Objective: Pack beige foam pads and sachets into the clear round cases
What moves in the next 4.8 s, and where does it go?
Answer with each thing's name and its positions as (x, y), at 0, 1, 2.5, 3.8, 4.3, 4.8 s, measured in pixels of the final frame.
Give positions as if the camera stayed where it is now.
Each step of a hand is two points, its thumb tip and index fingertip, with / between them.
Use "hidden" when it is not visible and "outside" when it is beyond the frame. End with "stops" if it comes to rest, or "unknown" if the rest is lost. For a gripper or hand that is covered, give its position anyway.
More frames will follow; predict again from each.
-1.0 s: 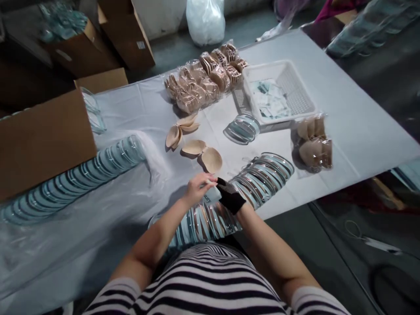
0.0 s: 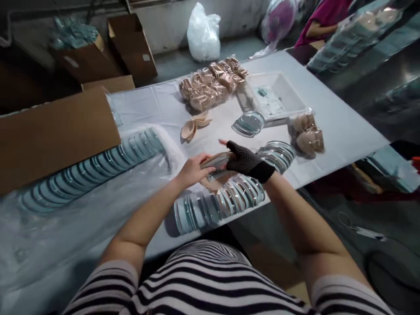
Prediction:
beige foam pad pair: (215, 169) (226, 243) hidden hidden hidden hidden
beige foam pad pair: (194, 124) (194, 124) (194, 124) (207, 164) stops
left hand: (215, 169)/(214, 158) (206, 219)/(211, 209) (213, 182)/(215, 175) (211, 168)/(213, 158) (211, 170)/(213, 163) (210, 171)/(214, 163)
right hand: (219, 165)/(216, 150) (229, 256)/(226, 250) (239, 178)/(237, 178) (262, 111)/(265, 115) (268, 110)/(269, 110) unknown

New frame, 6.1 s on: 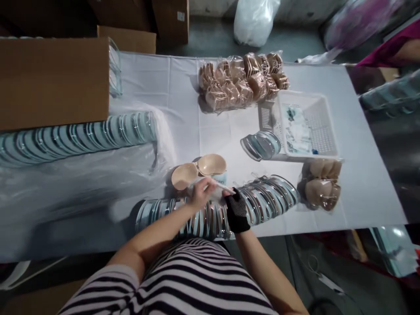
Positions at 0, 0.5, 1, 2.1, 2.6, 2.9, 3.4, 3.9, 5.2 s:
beige foam pad pair: (199, 171) (208, 170) (197, 186) (167, 256) (169, 235) hidden hidden hidden hidden
beige foam pad pair: (209, 169) (209, 169) (209, 169) (209, 169) (209, 169) (209, 169) (209, 169) (209, 169) (217, 177)
white and teal sachet: (222, 186) (220, 175) (211, 175) hidden hidden hidden hidden hidden hidden
white and teal sachet: hidden hidden hidden (183, 203) (183, 203) (183, 203) (183, 203) hidden (227, 187)
left hand: (213, 177)/(213, 177) (214, 163)/(214, 165) (183, 190)/(204, 179) (153, 240)/(160, 229) (155, 241)/(156, 232) (153, 243)/(157, 236) (155, 245)/(159, 237) (177, 199)/(180, 196) unknown
right hand: (225, 189)/(225, 191) (225, 175)/(224, 174) (220, 167)/(212, 161) (162, 244)/(170, 238) (166, 248)/(170, 247) (162, 235)/(165, 228) (171, 232)/(170, 231) (192, 185)/(194, 184) (229, 185)/(230, 186)

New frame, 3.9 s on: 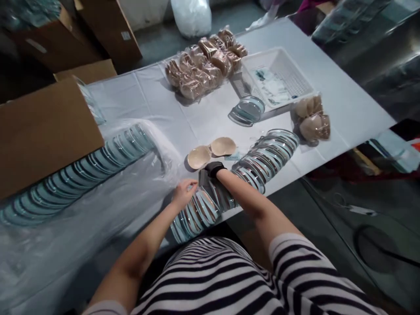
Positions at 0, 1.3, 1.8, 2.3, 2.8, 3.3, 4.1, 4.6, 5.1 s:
beige foam pad pair: (211, 151) (222, 155) (188, 190) (187, 214) (189, 233) (188, 221) hidden hidden hidden
stack of clear round cases: (269, 156) (269, 156) (269, 156) (269, 156) (269, 156) (269, 156) (259, 162) (271, 158) (264, 164)
stack of clear round cases: (203, 208) (203, 208) (203, 208) (203, 208) (203, 208) (203, 208) (190, 206) (201, 206) (204, 199)
white and teal sachet: hidden (235, 156) (186, 193) hidden hidden hidden hidden hidden hidden
right hand: (204, 172)/(205, 170) (235, 155)/(237, 155) (199, 173)/(190, 162) (184, 238)/(191, 218) (185, 252)/(192, 232) (187, 238)/(188, 231) (248, 183)/(250, 175) (261, 182)/(255, 176) (270, 139)/(270, 133)

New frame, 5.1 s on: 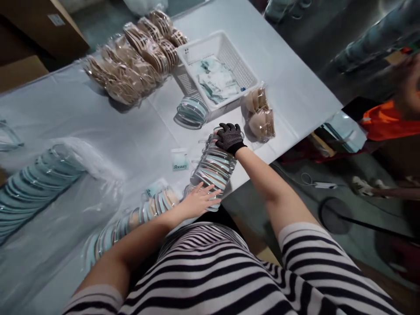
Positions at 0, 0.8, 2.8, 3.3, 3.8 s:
stack of clear round cases: (213, 168) (211, 190) (213, 185) stops
left hand: (209, 209)/(222, 201) (226, 144)/(226, 146) (222, 152)/(219, 140) (225, 153)/(225, 143) (225, 155)/(222, 141)
right hand: (212, 142)/(215, 134) (232, 151)/(230, 150) (232, 164)/(229, 163) unknown

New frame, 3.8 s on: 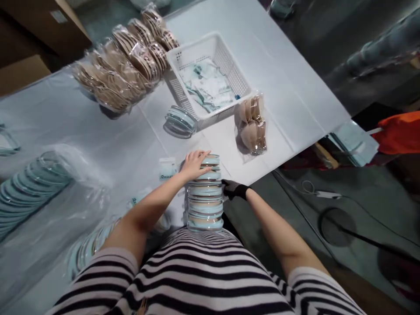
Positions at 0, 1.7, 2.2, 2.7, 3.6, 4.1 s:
stack of clear round cases: (205, 192) (204, 188) (199, 188) (204, 172) (205, 169) (202, 173)
left hand: (210, 168)/(209, 153) (212, 170)/(210, 152) (206, 215)/(210, 193) (203, 209)/(206, 190) (207, 202)/(209, 185) (203, 200)/(208, 185)
right hand: (220, 186)/(217, 184) (207, 211)/(210, 212) (220, 206)/(219, 207) (204, 204)/(204, 204) (207, 201)/(210, 205) (210, 205)/(210, 208)

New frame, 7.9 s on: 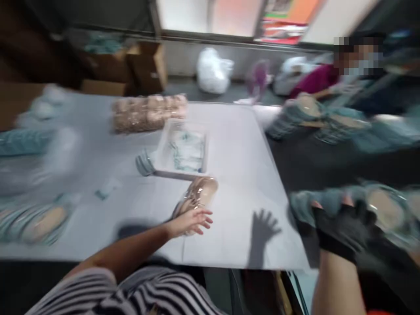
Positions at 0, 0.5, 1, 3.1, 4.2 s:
stack of clear round cases: (30, 223) (64, 219) (125, 230) (144, 239) (150, 233)
left hand: (206, 218)/(210, 215) outside unknown
right hand: (322, 204)/(350, 197) (87, 228)/(103, 208) (95, 219)/(107, 216) (123, 197)/(127, 198) unknown

